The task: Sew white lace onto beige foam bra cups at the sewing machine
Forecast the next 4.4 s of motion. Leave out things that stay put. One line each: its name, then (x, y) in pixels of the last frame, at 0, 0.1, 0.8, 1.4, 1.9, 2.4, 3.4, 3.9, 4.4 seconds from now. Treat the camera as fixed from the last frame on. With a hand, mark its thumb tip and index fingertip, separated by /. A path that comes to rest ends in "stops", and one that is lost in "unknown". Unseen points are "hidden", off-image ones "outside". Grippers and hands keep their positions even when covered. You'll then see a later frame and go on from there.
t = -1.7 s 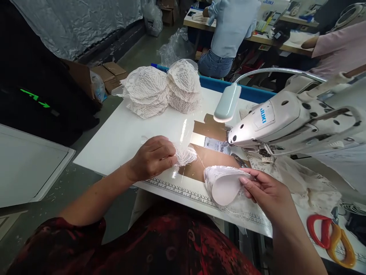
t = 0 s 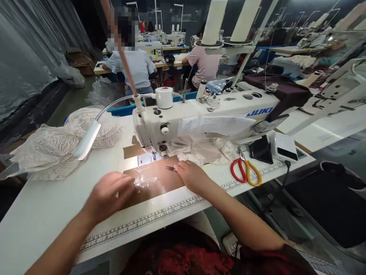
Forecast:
lace-covered foam bra cup: hidden hidden hidden (195, 159) (107, 193) (112, 188) (119, 183) (119, 191) (130, 195)
lace-covered foam bra cup: hidden hidden (195, 161) (211, 211) (105, 231) (126, 236) (129, 240) (100, 215) (76, 194)
black thread snips: (172, 168) (176, 169) (207, 174) (220, 156) (183, 177) (139, 201) (135, 202) (189, 170) (198, 171)
left hand: (130, 188)/(134, 183) (149, 192)/(156, 188) (199, 154)/(200, 156) (199, 202)/(206, 217) (88, 214)/(95, 210) (122, 228)/(133, 192) (124, 237)/(137, 197) (90, 203)/(92, 173) (131, 232)/(134, 205)
right hand: (184, 172)/(177, 171) (187, 173)/(179, 170) (203, 172)/(203, 171) (215, 155)/(208, 156) (187, 169)/(182, 166) (145, 201)/(140, 204) (135, 205)/(133, 205) (186, 174)/(184, 167) (141, 213)/(132, 191)

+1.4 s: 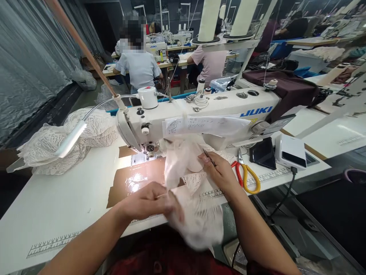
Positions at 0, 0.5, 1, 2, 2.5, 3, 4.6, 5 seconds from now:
lace-covered foam bra cup: (183, 160) (89, 190) (100, 185) (108, 181) (107, 189) (117, 193) (119, 236) (118, 246)
lace-covered foam bra cup: (196, 216) (92, 226) (113, 233) (116, 237) (92, 209) (73, 188) stops
black thread snips: (210, 159) (170, 178) (126, 198) (123, 200) (181, 172) (190, 173) stops
left hand: (172, 207)/(180, 223) (67, 209)/(76, 206) (101, 225)/(119, 191) (103, 234)/(123, 196) (80, 198)/(84, 170) (114, 230)/(120, 203) outside/(112, 229) (100, 246)/(109, 239)
right hand: (205, 158)/(198, 158) (176, 170)/(173, 168) (126, 201)/(125, 203) (117, 204)/(118, 203) (175, 175)/(175, 169) (126, 212)/(118, 190) outside (123, 240)/(122, 241)

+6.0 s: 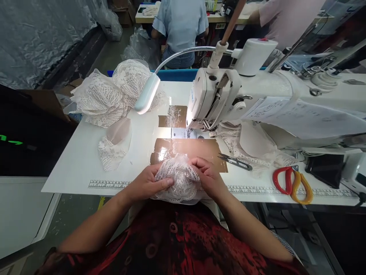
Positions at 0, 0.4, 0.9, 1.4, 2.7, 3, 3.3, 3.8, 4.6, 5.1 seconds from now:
lace-covered foam bra cup: (178, 180) (176, 165) (175, 160) (164, 183) (167, 188) (168, 188) (172, 187) (154, 159) (175, 153) (175, 141)
left hand: (173, 180)/(174, 179) (158, 164)/(172, 158) (163, 197)/(151, 200) (167, 183)/(168, 178) (171, 177)/(170, 178) (172, 173)/(171, 177) (177, 181)/(175, 177) (153, 143)/(151, 147) (188, 151)/(186, 153) (186, 142)/(188, 139)
right hand: (189, 165)/(186, 168) (189, 162)/(191, 171) (193, 155)/(191, 158) (170, 174)/(171, 176) (174, 171)/(174, 178) (175, 170)/(173, 172) (178, 171)/(181, 176) (199, 158)/(197, 156) (195, 152)/(188, 153) (196, 147)/(187, 143)

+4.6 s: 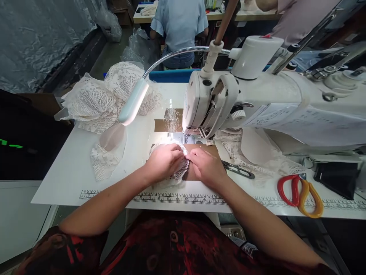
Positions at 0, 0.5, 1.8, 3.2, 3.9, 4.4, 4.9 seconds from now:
lace-covered foam bra cup: (170, 162) (170, 149) (156, 150) (144, 157) (111, 161) stops
lace-covered foam bra cup: (109, 150) (109, 150) (109, 150) hidden (171, 187) (181, 203) (177, 189)
left hand: (185, 159)/(182, 160) (183, 148)/(186, 145) (153, 142)/(156, 138) (147, 172)/(147, 159) (138, 194)/(145, 189) (156, 217)/(163, 180) (148, 202)/(151, 187)
right hand: (192, 160)/(186, 160) (194, 154)/(185, 149) (197, 154)/(186, 147) unknown

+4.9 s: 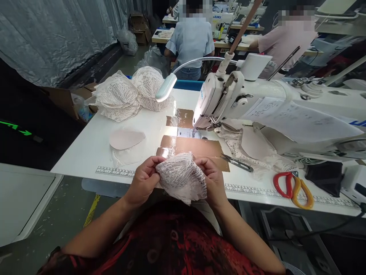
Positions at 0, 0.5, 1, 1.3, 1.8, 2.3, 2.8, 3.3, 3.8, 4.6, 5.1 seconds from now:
lace-covered foam bra cup: (182, 177) (181, 168) (188, 169) (178, 186) (174, 184) (180, 179) (183, 178) (186, 175) (183, 173) (175, 146) (175, 146)
left hand: (162, 174)/(166, 161) (171, 170)/(178, 162) (158, 174)/(156, 168) (178, 181)/(178, 173) (176, 166)/(179, 165) (169, 177)/(173, 178) (181, 167)/(184, 157) (193, 158)/(192, 161) (187, 143)/(180, 150) (196, 150)/(190, 155) (195, 143)/(194, 145)
right hand: (193, 167)/(194, 167) (187, 168)/(189, 177) (191, 166)/(193, 168) (177, 174)/(178, 175) (178, 162)/(183, 168) (186, 155)/(187, 159) (187, 163)/(189, 165) (196, 156)/(196, 159) (199, 149)/(198, 152) (201, 150)/(194, 152) (202, 150)/(193, 148)

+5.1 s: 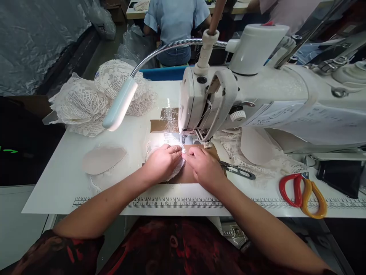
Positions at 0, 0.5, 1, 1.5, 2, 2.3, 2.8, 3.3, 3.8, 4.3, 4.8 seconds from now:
lace-covered foam bra cup: (165, 154) (164, 143) (164, 142) (164, 148) (172, 176) (172, 174) (168, 164) (164, 159) (162, 158) stops
left hand: (183, 157)/(183, 157) (180, 148)/(183, 145) (180, 146)/(183, 139) (166, 162)/(176, 161) (179, 165)/(184, 159) (178, 161)/(182, 149) (172, 152)/(182, 144) (174, 160)/(173, 163) (169, 163)/(176, 162) (172, 168)/(185, 166) (173, 168)/(185, 166)
right hand: (193, 160)/(183, 158) (194, 155)/(182, 147) (194, 155)/(182, 147) (194, 155)/(183, 152) (195, 156)/(182, 151) (197, 156)/(184, 150) (193, 153)/(185, 149) (196, 156)/(187, 153) (195, 170)/(182, 169) (201, 174)/(185, 168) (200, 171)/(187, 167)

